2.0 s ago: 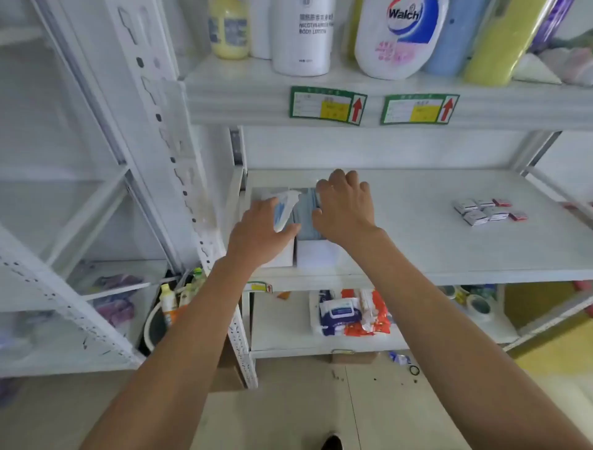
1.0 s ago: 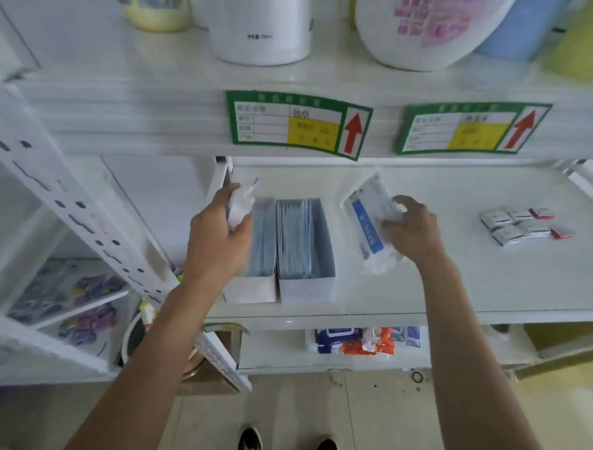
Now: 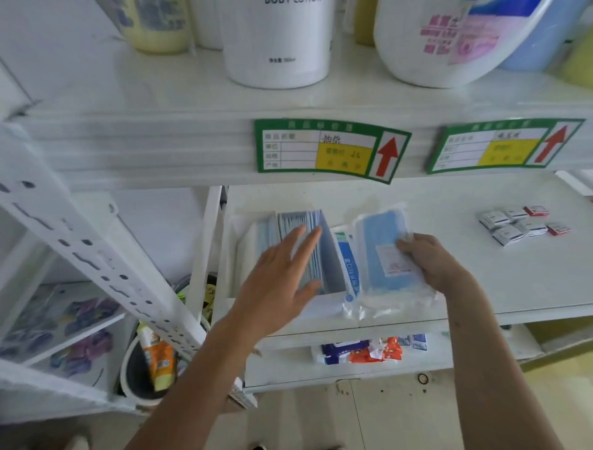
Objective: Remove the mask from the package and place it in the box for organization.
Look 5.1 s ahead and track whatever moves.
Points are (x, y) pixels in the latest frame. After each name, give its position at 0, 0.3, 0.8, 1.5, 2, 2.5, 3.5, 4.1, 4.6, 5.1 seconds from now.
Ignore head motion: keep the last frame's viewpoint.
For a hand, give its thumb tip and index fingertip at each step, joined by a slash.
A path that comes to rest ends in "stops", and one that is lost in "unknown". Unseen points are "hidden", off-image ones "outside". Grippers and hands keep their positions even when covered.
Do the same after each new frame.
clear plastic pack of blue masks: (388, 257) (359, 261) (350, 244) stops
thin bunch of blue masks: hidden hidden hidden (319, 239) (319, 241) (320, 240) (323, 241) (321, 243) (329, 244) (335, 234)
left hand: (322, 282)/(315, 227) (286, 277)/(279, 247) (312, 274)/(315, 256) (300, 277)/(304, 265) (295, 279)/(307, 263) (299, 283)/(312, 262) (307, 273)/(304, 254) (302, 270)/(302, 261) (285, 274)/(279, 242) (275, 279)/(270, 258)
right hand: (399, 244)/(393, 248) (367, 250)/(369, 260) (332, 229)/(326, 226) (318, 254)/(324, 228) (322, 254)/(319, 251) (326, 261)/(320, 250) (328, 257)/(328, 270) (323, 277)/(312, 265) (337, 253)/(337, 214) (340, 230)/(353, 216)

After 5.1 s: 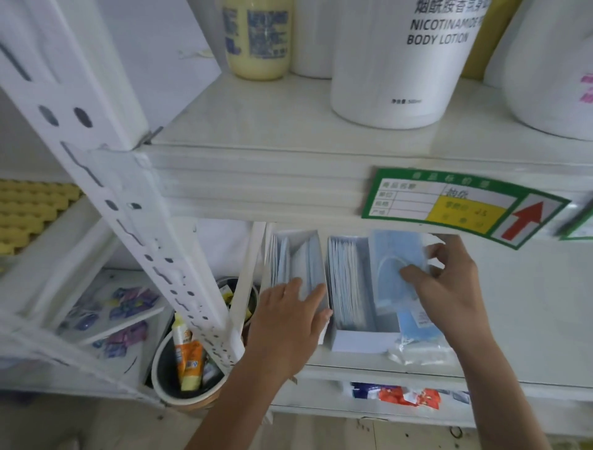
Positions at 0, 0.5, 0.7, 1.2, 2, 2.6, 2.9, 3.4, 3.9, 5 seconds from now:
thin bunch of blue masks: (397, 270) (376, 273) (360, 271) (355, 270) (318, 258) (294, 262) (298, 260) (303, 260) (305, 270) hidden
left hand: (324, 308)/(319, 283) (296, 301)/(300, 288) (293, 301)/(303, 276) (294, 293)/(297, 268) (297, 294)/(291, 296) (294, 300)/(296, 280) (293, 305)/(293, 288) (294, 309)/(292, 273) (290, 282)/(294, 270) (296, 288)/(294, 279)
right hand: (402, 266)/(420, 255) (380, 275)/(395, 240) (365, 274)/(378, 240) (362, 275)/(375, 240) (325, 250)/(334, 246) (292, 273)/(298, 239) (294, 287)/(305, 242) (297, 289)/(304, 264) (303, 304)/(309, 294) (311, 285)/(306, 269)

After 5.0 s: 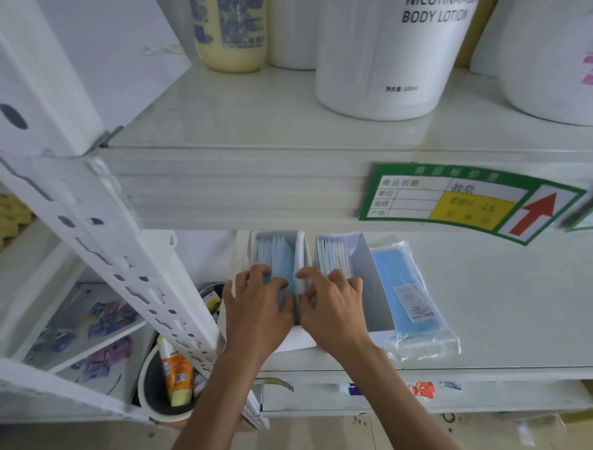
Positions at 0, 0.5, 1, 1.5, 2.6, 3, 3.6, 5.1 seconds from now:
white face mask: (300, 269) (304, 276) (310, 277) (314, 271) (379, 275) (366, 278) (356, 266) hidden
left hand: (287, 292)/(284, 283) (287, 298)/(287, 276) (272, 292)/(272, 280) (299, 307)/(303, 290) (298, 300)/(295, 272) (296, 302)/(295, 275) (314, 293)/(318, 279) (336, 307)/(339, 294)
right hand: (302, 288)/(296, 272) (310, 279)/(302, 275) (322, 281)/(309, 275) (307, 283)/(309, 280) (394, 281)/(383, 277) (380, 281)/(369, 278) (349, 280)/(352, 265) (357, 292)/(352, 271)

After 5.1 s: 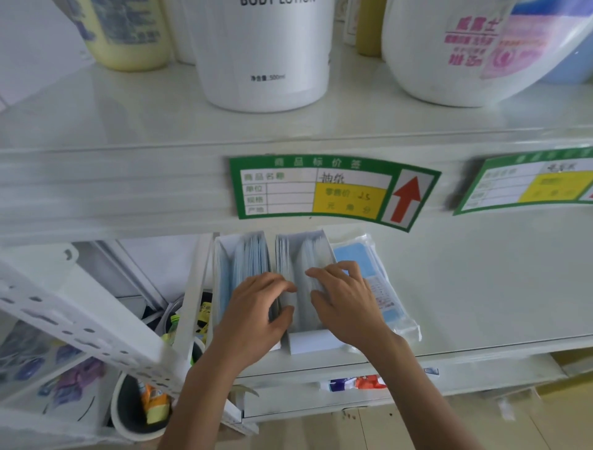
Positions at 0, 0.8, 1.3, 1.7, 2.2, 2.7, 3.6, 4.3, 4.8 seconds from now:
stack of blue masks: hidden hidden hidden (304, 272) (310, 274) (314, 279) (253, 277) (193, 287) (236, 270)
left hand: (292, 307)/(295, 293) (298, 310)/(312, 270) (296, 306)/(304, 287) (305, 303)/(300, 302) (305, 312)/(303, 316) (278, 304)/(292, 297) (244, 313)/(231, 265) (196, 324)/(169, 288) (220, 295)/(223, 264)
right hand: (315, 290)/(310, 268) (314, 275)/(316, 258) (323, 277)/(314, 269) (315, 289)/(317, 270) (326, 293)/(320, 271) (328, 287)/(326, 268) (243, 276)/(260, 240) (228, 313)/(230, 307) (256, 311)/(254, 302)

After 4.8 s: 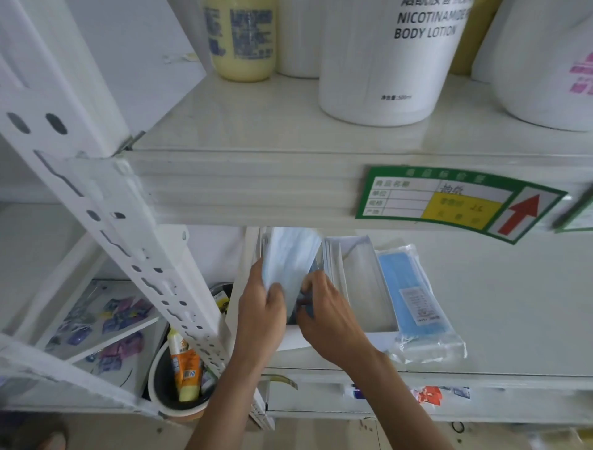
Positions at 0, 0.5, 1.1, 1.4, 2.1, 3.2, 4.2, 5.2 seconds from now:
stack of blue masks: (289, 266) (289, 268) (300, 265) (296, 263) (304, 275) hidden hidden hidden
left hand: (275, 287)/(279, 258) (288, 302)/(275, 259) (316, 280)/(293, 246) (305, 292)/(301, 268) (303, 311)/(304, 296) (290, 309)/(293, 281) (289, 305)/(292, 277) (283, 306)/(281, 276)
right hand: (305, 307)/(305, 298) (287, 299)/(311, 255) (314, 290)/(304, 274) (321, 270)/(307, 274) (312, 293)/(307, 263) (326, 295)/(319, 278) (306, 295)/(291, 280) (288, 297)/(294, 283)

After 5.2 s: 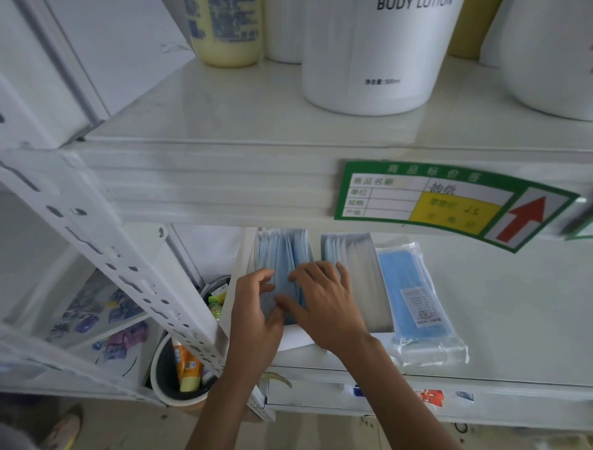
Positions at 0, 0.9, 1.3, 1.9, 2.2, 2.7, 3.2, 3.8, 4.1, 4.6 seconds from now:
left hand: (277, 304)/(275, 273) (282, 301)/(269, 273) (286, 300)/(269, 273) (260, 306)/(280, 290) (270, 304)/(283, 299) (270, 305)/(285, 270) (277, 296)/(279, 284) (260, 306)/(261, 298) (252, 311)/(258, 295) (277, 312)/(282, 299)
right hand: (282, 295)/(290, 280) (297, 296)/(290, 267) (298, 294)/(287, 274) (306, 297)/(295, 272) (286, 294)/(297, 277) (281, 284)/(289, 289) (294, 284)/(295, 256) (285, 308)/(274, 295) (256, 296)/(270, 268) (278, 286)/(278, 272)

